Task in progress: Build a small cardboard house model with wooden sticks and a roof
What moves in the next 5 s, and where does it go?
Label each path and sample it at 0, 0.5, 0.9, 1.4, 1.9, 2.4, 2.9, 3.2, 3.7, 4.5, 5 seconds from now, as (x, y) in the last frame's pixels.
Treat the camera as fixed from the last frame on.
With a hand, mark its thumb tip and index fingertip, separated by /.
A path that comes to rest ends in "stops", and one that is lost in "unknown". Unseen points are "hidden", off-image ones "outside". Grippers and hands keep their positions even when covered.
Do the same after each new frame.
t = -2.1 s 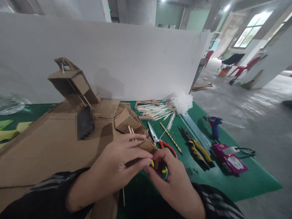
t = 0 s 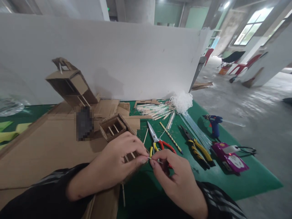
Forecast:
open cardboard house frame with stick rungs: (123, 137) (123, 138) (124, 138) (124, 139) (126, 140) (129, 134) stops
white string: (153, 159) (154, 160) (154, 161) (154, 162) (156, 162) (153, 165) (153, 163) (153, 163) (153, 163) (154, 164) (157, 162)
left hand: (145, 157)/(147, 160) (145, 157)/(143, 162) (143, 157)/(139, 163) (140, 158)/(142, 152) (133, 181)/(135, 170) (134, 149)/(131, 149) (136, 150)/(133, 147) (137, 150)/(134, 148) (137, 152)/(136, 149) (137, 151)/(133, 149) (136, 148)/(132, 147)
right hand: (154, 163)/(151, 164) (150, 161)/(147, 164) (149, 163)/(146, 165) (151, 165)/(148, 168) (154, 163)/(151, 166) (149, 165)/(146, 166) (147, 159)/(145, 161) (147, 158)/(145, 161) (147, 158)/(145, 161) (145, 159)/(144, 157) (170, 141)/(170, 139)

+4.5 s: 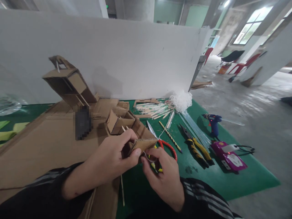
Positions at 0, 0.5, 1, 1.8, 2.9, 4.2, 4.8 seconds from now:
open cardboard house frame with stick rungs: (130, 131) (129, 131) (130, 132) (130, 132) (127, 132) (125, 128) (125, 128)
yellow and black patterned pencil: (171, 137) (171, 137) (171, 138) (179, 147) (194, 150) (170, 145) (163, 139)
long wooden stick: (144, 139) (144, 139) (144, 139) (144, 139) (144, 139) (144, 139) (135, 157)
left hand: (136, 150)/(132, 149) (136, 148)/(131, 147) (137, 148)/(132, 147) (136, 148)/(131, 148) (126, 137)/(122, 136) (120, 130)/(114, 131) (120, 131)/(115, 131)
right hand: (144, 159)/(144, 157) (170, 140)/(169, 138) (176, 140)/(177, 141) (184, 149)/(186, 151) (175, 148)/(168, 154) (167, 136)/(159, 133) (138, 147)/(139, 152)

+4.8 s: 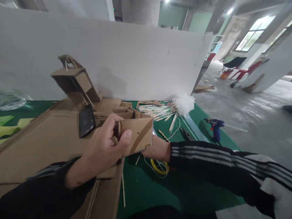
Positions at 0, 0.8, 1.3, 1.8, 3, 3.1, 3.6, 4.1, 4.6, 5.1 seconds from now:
open cardboard house frame with stick rungs: (130, 128) (130, 129) (131, 130) (133, 131) (127, 124) (126, 123) (128, 126) stops
long wooden stick: (139, 158) hidden hidden hidden (165, 148) (165, 145) (152, 164) (168, 152) (177, 186) (170, 131)
left hand: (126, 130)/(121, 130) (121, 123)/(118, 124) (126, 129)/(122, 131) (129, 132)/(125, 133) (135, 136)/(131, 136) (135, 137)/(131, 137) (135, 134)/(130, 135) (129, 131)/(124, 131) (128, 127)/(121, 128) (118, 121)/(116, 122)
right hand: (140, 148)/(140, 152) (181, 141)/(165, 142) (258, 187)/(173, 168) (203, 188)/(159, 170) (151, 145)/(152, 149) (150, 143)/(152, 146) (145, 155)/(143, 163) (155, 147)/(154, 148) (183, 199)/(173, 200) (175, 140)/(164, 129)

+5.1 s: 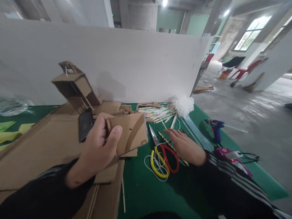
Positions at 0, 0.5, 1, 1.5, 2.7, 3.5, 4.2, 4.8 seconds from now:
white string: (157, 165) (157, 165) (155, 166) (158, 164) (150, 159) (151, 158) (147, 164) (146, 159)
long wooden stick: (170, 134) (160, 128) stops
left hand: (117, 125)/(115, 126) (118, 125)/(116, 125) (119, 125)/(117, 126) (118, 126)/(117, 127) (124, 132)/(123, 130) stops
right hand: (175, 142)/(164, 132) (175, 157)/(163, 142) (155, 160)/(157, 159) (160, 152)/(157, 154) (151, 150)/(145, 153) (155, 149)/(150, 155) (147, 153)/(148, 161) (148, 152)/(147, 157)

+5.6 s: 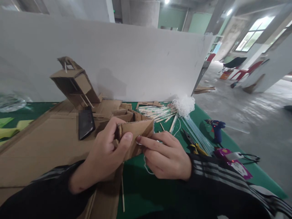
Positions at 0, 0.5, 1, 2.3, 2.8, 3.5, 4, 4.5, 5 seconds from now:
open cardboard house frame with stick rungs: (133, 131) (133, 131) (133, 131) (133, 131) (133, 132) (134, 131) (133, 131) (132, 128) (123, 121)
white string: (146, 162) (145, 163) (147, 164) (147, 161) (146, 162) (145, 160) (150, 162) (155, 162) (155, 162)
left hand: (127, 133)/(125, 131) (128, 132)/(125, 131) (128, 132)/(126, 132) (128, 133)/(126, 132) (128, 134)/(126, 132) (130, 134)/(126, 135) (131, 136)/(127, 135) (127, 138)/(125, 134) (133, 136)/(131, 135)
right hand: (147, 153)/(145, 157) (145, 158)/(145, 162) (149, 153)/(147, 158) (148, 154)/(145, 158) (148, 154)/(145, 158) (147, 154)/(144, 157) (154, 159)/(150, 162) (170, 145)/(166, 144) (169, 140)/(169, 140)

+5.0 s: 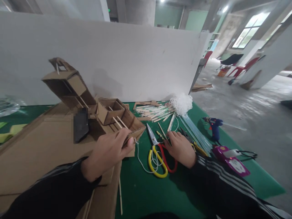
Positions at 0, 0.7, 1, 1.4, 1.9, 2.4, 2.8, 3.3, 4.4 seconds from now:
white string: (152, 163) (152, 163) (157, 159) (162, 168) (163, 162) (166, 163) stops
scissors with red and yellow handles: (157, 149) (157, 149) (158, 148) (172, 156) (182, 158) (198, 161) (149, 169) (150, 168) (149, 177)
pliers with yellow and black handles: (195, 147) (195, 147) (195, 147) (195, 147) (195, 147) (195, 147) (195, 147) (194, 146) (188, 139)
left hand: (129, 138)/(127, 137) (135, 146)/(141, 141) (153, 172)/(162, 162) (147, 168)/(150, 170) (144, 165)/(142, 170) (156, 172)/(159, 152) (152, 163)/(154, 164) (150, 164)/(152, 155) (177, 155)/(174, 147)
right hand: (166, 139)/(167, 140) (167, 148)/(167, 149) (168, 147)/(168, 148) (173, 152)/(170, 152) unknown

